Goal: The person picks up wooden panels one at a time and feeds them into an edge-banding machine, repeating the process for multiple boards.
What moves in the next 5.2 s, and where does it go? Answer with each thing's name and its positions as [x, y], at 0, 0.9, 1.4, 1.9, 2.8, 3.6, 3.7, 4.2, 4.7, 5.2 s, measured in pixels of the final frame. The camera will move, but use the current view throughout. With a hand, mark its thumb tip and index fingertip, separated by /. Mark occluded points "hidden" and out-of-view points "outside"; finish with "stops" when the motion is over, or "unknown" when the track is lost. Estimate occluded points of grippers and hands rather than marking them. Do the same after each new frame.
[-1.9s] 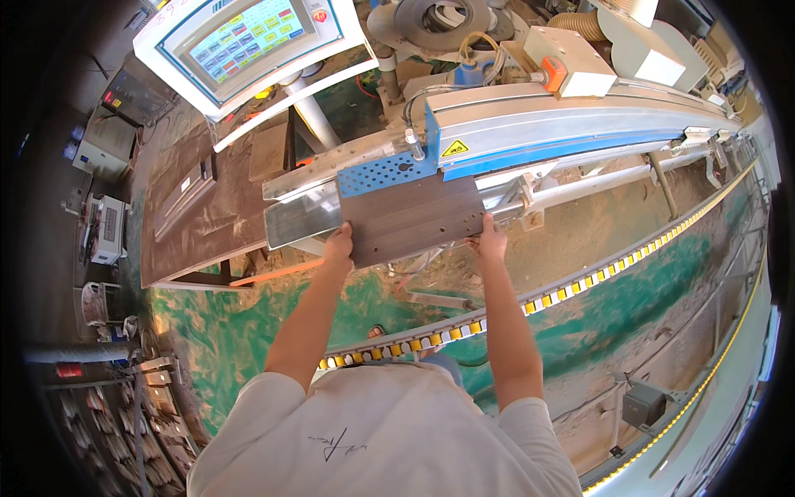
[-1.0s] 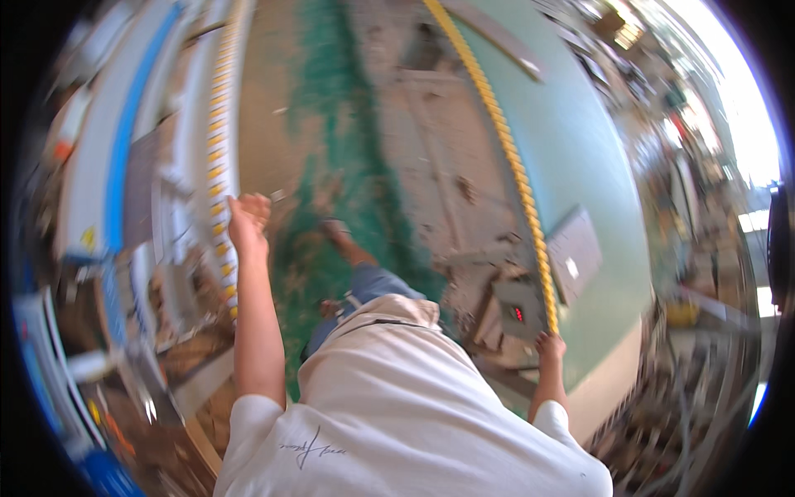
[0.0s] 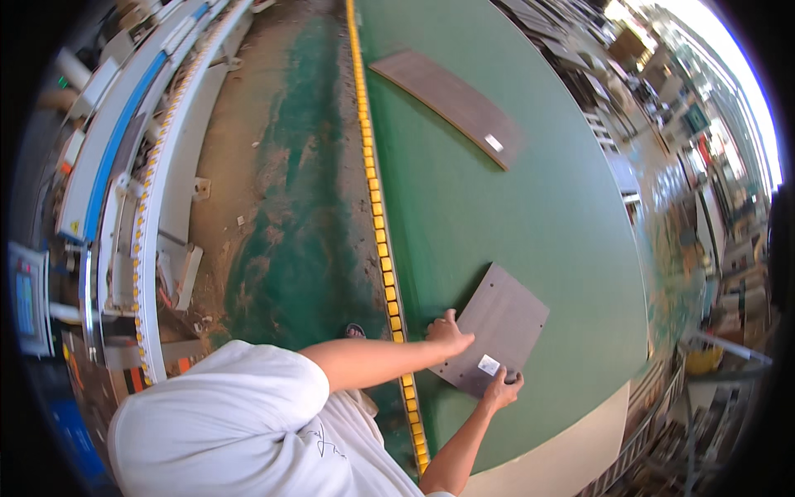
dark brown rectangular drilled panel with label: [493, 329] [116, 315] [111, 311] [104, 285] [100, 233] [106, 167] [107, 157] stops
long dark brown panel with label: [447, 102] [447, 102] [447, 102] [447, 102] [447, 102] [505, 471] [504, 473] [482, 338] [165, 312] [137, 298]
left hand: [473, 338]/[458, 320] [109, 370]/[112, 356] [114, 355]/[121, 351] [109, 329]/[119, 331] [108, 267]/[116, 262] [249, 374]/[249, 376] [250, 363]/[250, 370] [246, 323]/[269, 321] [119, 343]/[127, 335] [109, 328]/[115, 325]
right hand: [504, 368]/[522, 374] [138, 301]/[138, 300] [118, 261]/[125, 270] [117, 236]/[124, 246] [335, 315]/[334, 316] [509, 454]/[501, 447] [518, 449]/[510, 443] [504, 416]/[503, 412] [157, 282]/[175, 277] [119, 263]/[130, 257]

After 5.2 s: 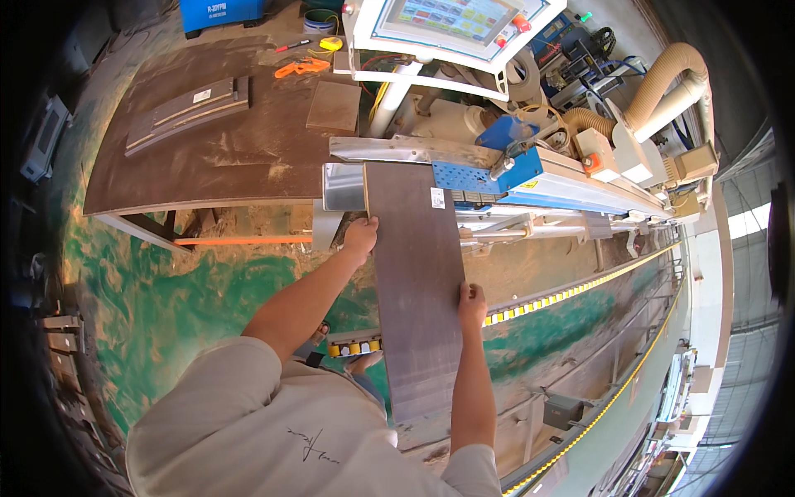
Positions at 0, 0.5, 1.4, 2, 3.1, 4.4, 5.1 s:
long dark brown panel with label: [416, 286] [445, 264] [518, 274] [626, 242] stops
square brown drilled panel with label: [579, 477] [579, 477] [579, 477] [579, 477] outside [376, 254] [425, 218]
left hand: [373, 215]/[376, 224] [392, 216]/[393, 222] [455, 201]/[451, 206] [421, 412]/[417, 410] outside [320, 224]/[326, 224] [346, 203]/[341, 210]
right hand: [469, 281]/[469, 288] [481, 264]/[473, 280] [542, 308]/[542, 308] outside outside [450, 265]/[449, 281] [471, 227]/[464, 244]

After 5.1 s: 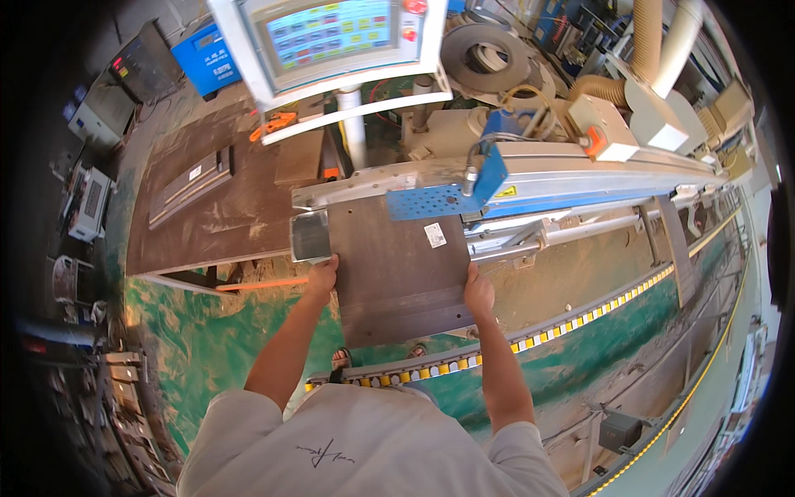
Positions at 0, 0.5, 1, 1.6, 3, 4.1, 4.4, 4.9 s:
square brown drilled panel with label: [400, 267] [462, 271] [493, 249] [552, 246] [552, 246] [552, 246] [552, 246] hidden
square brown drilled panel with label: [633, 469] [633, 469] [633, 469] outside [375, 332] [419, 251] [463, 248] [569, 208]
left hand: [335, 254]/[338, 260] [399, 241]/[400, 249] [436, 229]/[438, 229] [385, 426]/[387, 424] [304, 303]/[316, 312] [354, 240]/[358, 245] [401, 226]/[401, 233] [410, 305]/[416, 317]
right hand: [473, 265]/[472, 284] [527, 256]/[527, 267] outside outside [420, 380]/[421, 379] [481, 226]/[484, 243] [531, 315]/[534, 312] outside

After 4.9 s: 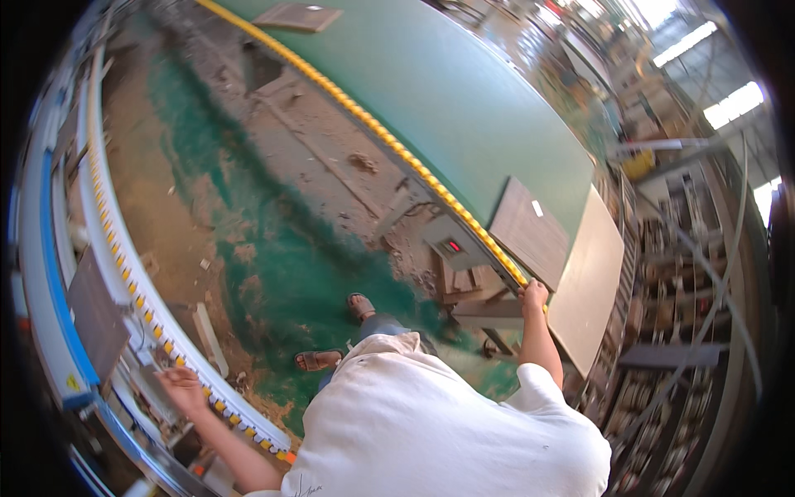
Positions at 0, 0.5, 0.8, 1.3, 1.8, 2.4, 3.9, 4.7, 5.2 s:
brown wooden panel with label: [530, 230] [544, 263] [575, 272] [479, 192] [194, 390] [177, 412] [60, 225] stops
brown wooden panel with label: [298, 17] [298, 17] [298, 17] [298, 17] [298, 17] [298, 17] [298, 17] [555, 284] [430, 173]
left hand: [160, 375]/[165, 366] [345, 325]/[350, 330] [330, 300]/[329, 303] [322, 231]/[300, 220] [205, 460]/[208, 443] [198, 471]/[201, 462] [136, 357]/[138, 347] [329, 314]/[329, 318] [300, 267]/[302, 259]
right hand: [532, 280]/[527, 283] [555, 297]/[544, 299] [577, 291]/[571, 286] [526, 241]/[516, 218] [184, 356]/[196, 335] [137, 374]/[148, 358] [507, 261]/[503, 265] [540, 320]/[543, 320] [490, 181]/[476, 189]

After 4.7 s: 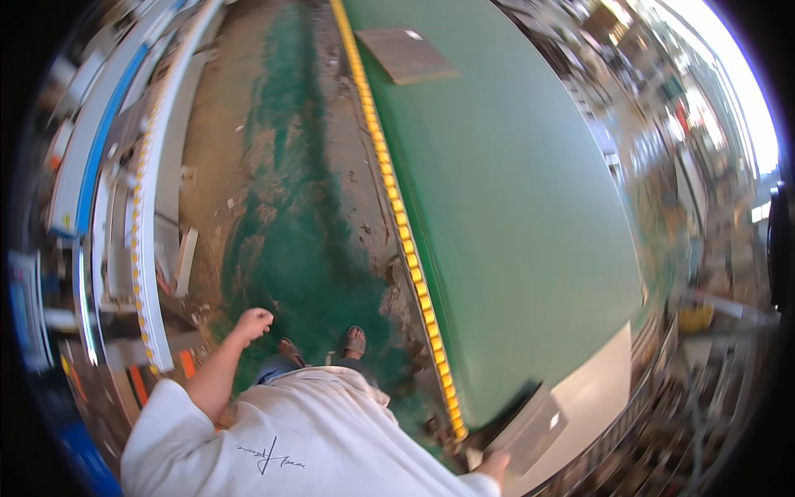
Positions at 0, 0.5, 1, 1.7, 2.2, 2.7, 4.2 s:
brown wooden panel with label: [528, 429] [445, 238] [156, 285] [124, 286] [128, 243] [114, 198] [114, 198]
brown wooden panel with label: [406, 55] [406, 55] [406, 55] [406, 55] [406, 55] [406, 55] [325, 264]
left hand: [271, 319]/[272, 321] [230, 264]/[246, 259] [119, 337]/[129, 331] [112, 325]/[118, 325] [109, 283]/[116, 282] [111, 246]/[113, 240] [210, 246]/[225, 246]
right hand: [490, 452]/[494, 454] [489, 289]/[478, 287] [126, 252]/[145, 247] [109, 240]/[124, 240] [111, 199]/[123, 195] [375, 269]/[372, 274] [364, 330]/[374, 301]

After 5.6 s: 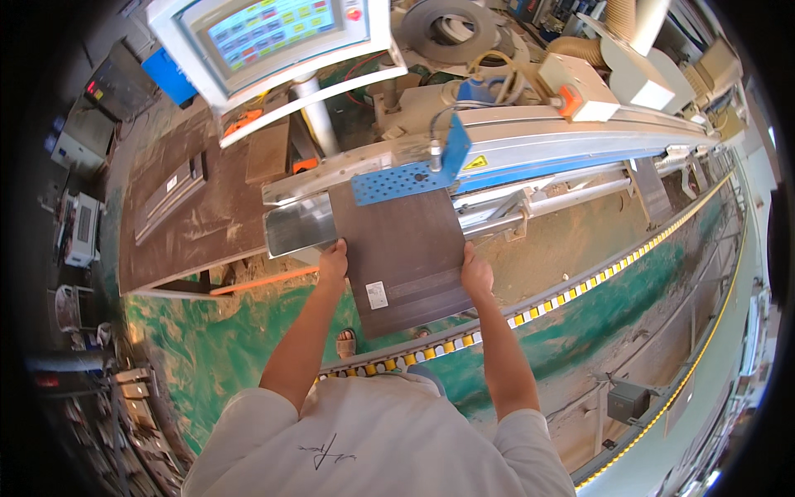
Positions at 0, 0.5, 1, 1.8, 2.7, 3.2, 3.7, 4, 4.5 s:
brown wooden panel with label: [404, 255] [465, 248] [581, 193] stops
small brown drilled panel with label: outside outside outside outside [381, 316] [354, 234] [392, 229] [427, 224] [473, 187]
left hand: [342, 239]/[345, 244] [404, 218]/[406, 224] [438, 205]/[451, 214] [372, 448]/[364, 439] [323, 300]/[334, 308] [304, 233]/[314, 245] [342, 223]/[345, 231] [375, 208]/[379, 218] [424, 168]/[420, 175]
right hand: [467, 246]/[468, 265] [535, 250]/[534, 259] outside outside [427, 343]/[434, 348] [397, 220]/[409, 237] [445, 211]/[449, 234] [476, 200]/[478, 218] [496, 456]/[492, 454]

